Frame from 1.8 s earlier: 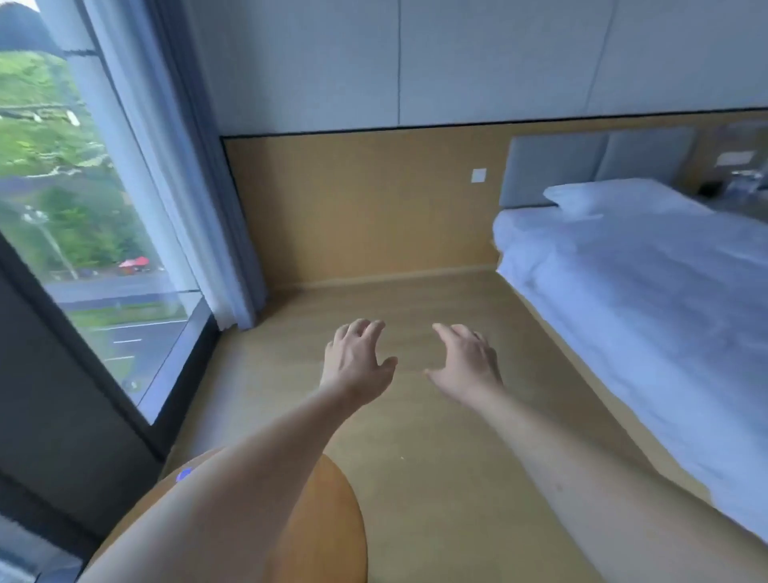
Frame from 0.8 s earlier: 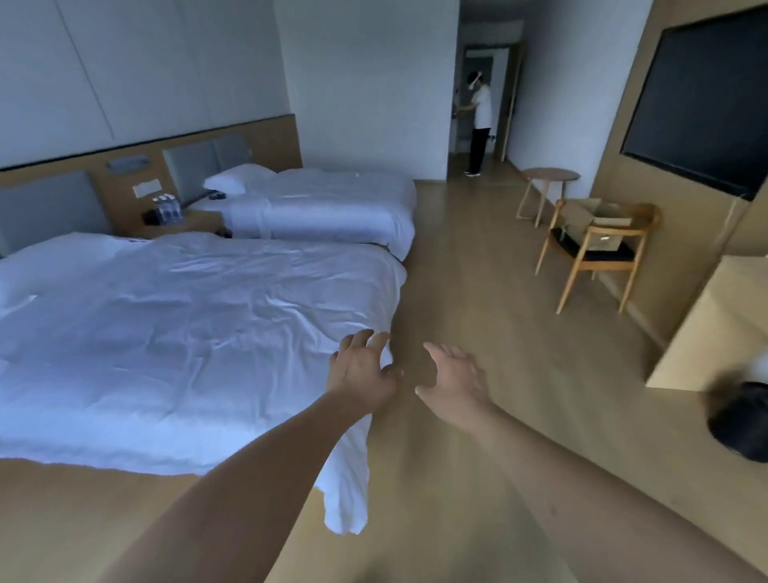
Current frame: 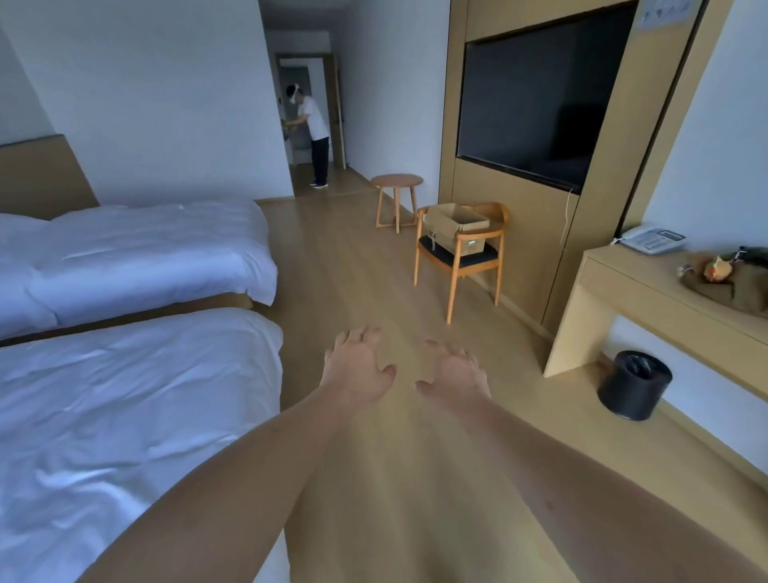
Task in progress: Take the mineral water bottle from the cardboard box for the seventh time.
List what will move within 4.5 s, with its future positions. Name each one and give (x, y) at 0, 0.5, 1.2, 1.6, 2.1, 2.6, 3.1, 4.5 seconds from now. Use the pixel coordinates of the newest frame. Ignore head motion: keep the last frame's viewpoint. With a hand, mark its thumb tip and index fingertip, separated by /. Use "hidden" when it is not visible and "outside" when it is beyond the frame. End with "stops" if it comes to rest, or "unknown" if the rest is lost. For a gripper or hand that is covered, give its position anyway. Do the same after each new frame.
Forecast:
clear water bottle with blue cap: hidden hidden hidden hidden hidden hidden (441, 199) (445, 240)
clear water bottle with blue cap: hidden hidden hidden hidden hidden hidden (455, 203) (464, 244)
left hand: (393, 364)/(379, 326) (427, 268)/(414, 249) (406, 213)/(403, 203) (407, 206)/(404, 199) (416, 194)/(413, 188) (423, 192)/(424, 189) (438, 198)/(441, 196) (446, 238)/(451, 243)
right hand: (418, 382)/(426, 338) (441, 283)/(444, 262) (416, 225)/(422, 213) (414, 216)/(419, 207) (419, 200)/(423, 195) (425, 197)/(431, 195) (438, 204)/(446, 204) (456, 243)/(459, 245)

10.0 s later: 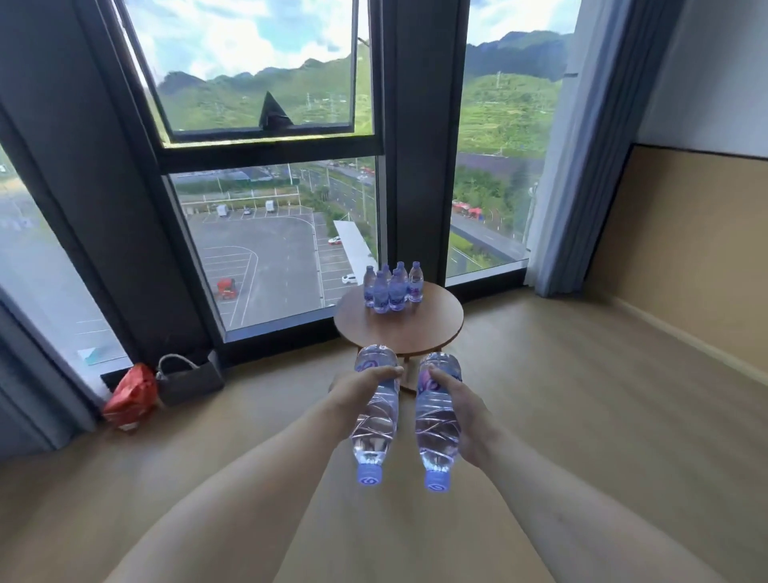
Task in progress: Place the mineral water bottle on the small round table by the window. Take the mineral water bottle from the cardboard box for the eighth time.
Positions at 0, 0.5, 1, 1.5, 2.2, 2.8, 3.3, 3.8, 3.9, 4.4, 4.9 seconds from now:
clear water bottle with blue cap: (374, 412) (388, 321) (380, 266) (384, 270) (394, 279) (390, 282) (391, 282) (392, 277) (392, 277) (392, 277) hidden
clear water bottle with blue cap: (438, 417) (432, 327) (413, 275) (416, 277) (415, 280) (410, 277) (410, 279) (409, 281) (409, 281) (409, 281) hidden
left hand: (408, 372)/(391, 381) (408, 298)/(394, 312) (396, 264)/(393, 273) (396, 270)/(385, 274) (389, 280)/(394, 281) (388, 285)/(395, 286) (391, 286)/(397, 286) (398, 252)/(399, 251) (402, 241)/(402, 240) (445, 212)/(449, 203) (523, 236)/(546, 219)
right hand: (422, 371)/(413, 391) (423, 299)/(421, 317) (401, 267)/(404, 274) (405, 276)/(411, 279) (415, 278)/(415, 276) (408, 279)/(408, 273) (408, 278)/(410, 273) (413, 254)/(414, 249) (416, 247)/(419, 240) (453, 221)/(468, 211) (526, 245)/(561, 234)

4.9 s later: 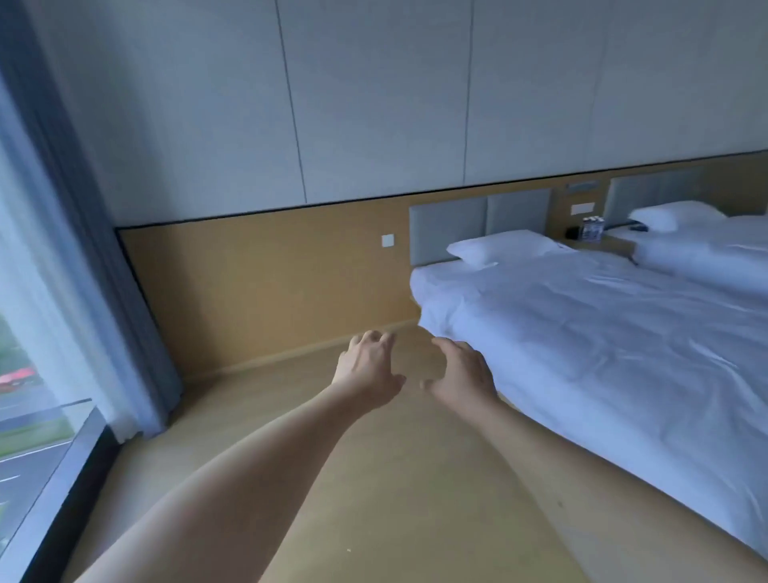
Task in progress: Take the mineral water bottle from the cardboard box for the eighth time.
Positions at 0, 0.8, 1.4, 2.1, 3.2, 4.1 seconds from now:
left hand: (404, 374)/(393, 335) outside outside outside outside outside
right hand: (422, 381)/(435, 337) outside outside outside outside outside

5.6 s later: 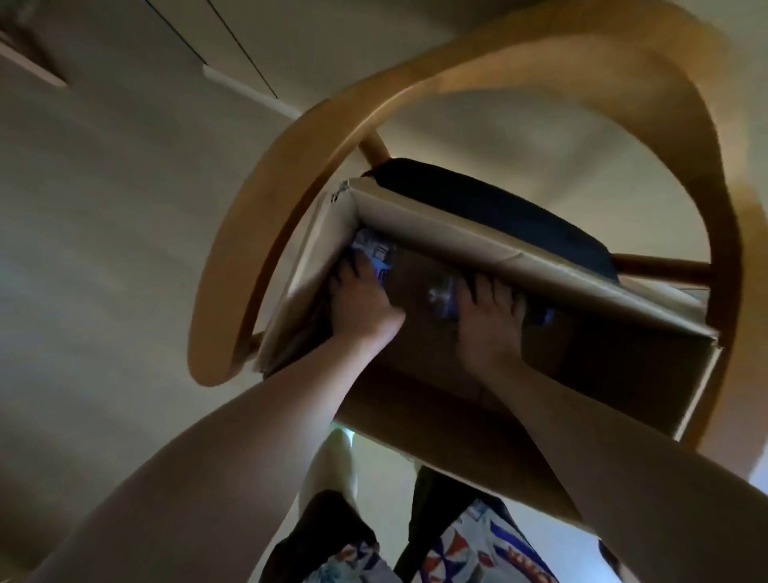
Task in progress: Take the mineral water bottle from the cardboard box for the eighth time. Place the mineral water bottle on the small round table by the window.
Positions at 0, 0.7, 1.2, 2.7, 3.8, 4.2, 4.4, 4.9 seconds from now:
clear water bottle with colorful label: (364, 274) (399, 308) (435, 357) hidden hidden hidden hidden hidden
clear water bottle with colorful label: (482, 303) (481, 319) (526, 377) hidden hidden hidden hidden hidden
left hand: (404, 305)/(356, 249) (432, 320)/(400, 298) (478, 367)/(438, 326) unknown
right hand: (462, 329)/(463, 275) (451, 332)/(469, 306) (481, 391)/(528, 344) unknown

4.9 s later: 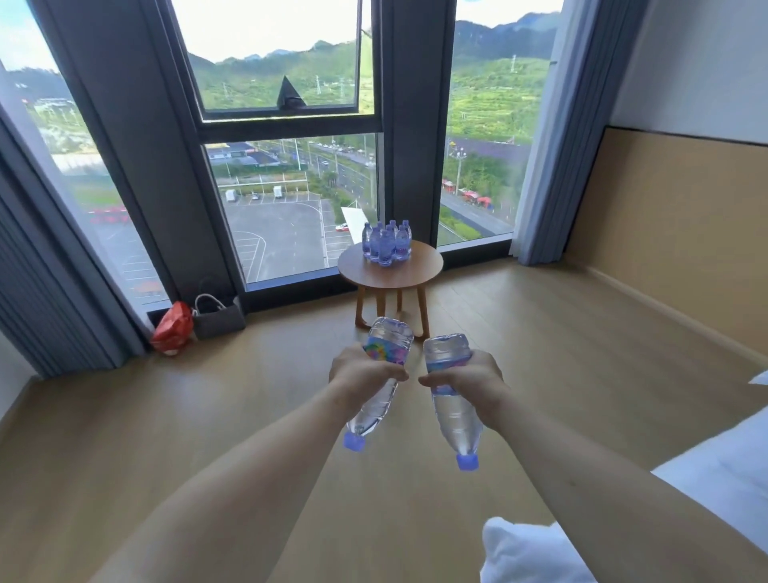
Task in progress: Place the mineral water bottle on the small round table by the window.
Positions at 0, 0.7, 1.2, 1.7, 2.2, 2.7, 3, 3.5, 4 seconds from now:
clear water bottle with colorful label: (377, 381) (386, 275) (383, 255) (379, 237) (386, 240) (388, 244) (387, 242) (390, 240) (392, 238)
clear water bottle with colorful label: (454, 397) (426, 291) (418, 261) (406, 240) (408, 238) (404, 242) (399, 238) stops
left hand: (412, 369)/(386, 357) (406, 268)/(390, 268) (399, 247)/(385, 252) (391, 229)/(382, 238) (393, 236)/(384, 245) (385, 245)/(384, 243) (388, 243)/(386, 242) (389, 241)/(390, 240) (392, 241)/(392, 235)
right hand: (417, 384)/(437, 366) (406, 274)/(420, 279) (402, 249)/(411, 256) (395, 229)/(402, 241) (399, 236)/(402, 242) (403, 242)/(403, 242) (396, 238)/(400, 238) (399, 237)/(394, 235) (397, 237)/(394, 235)

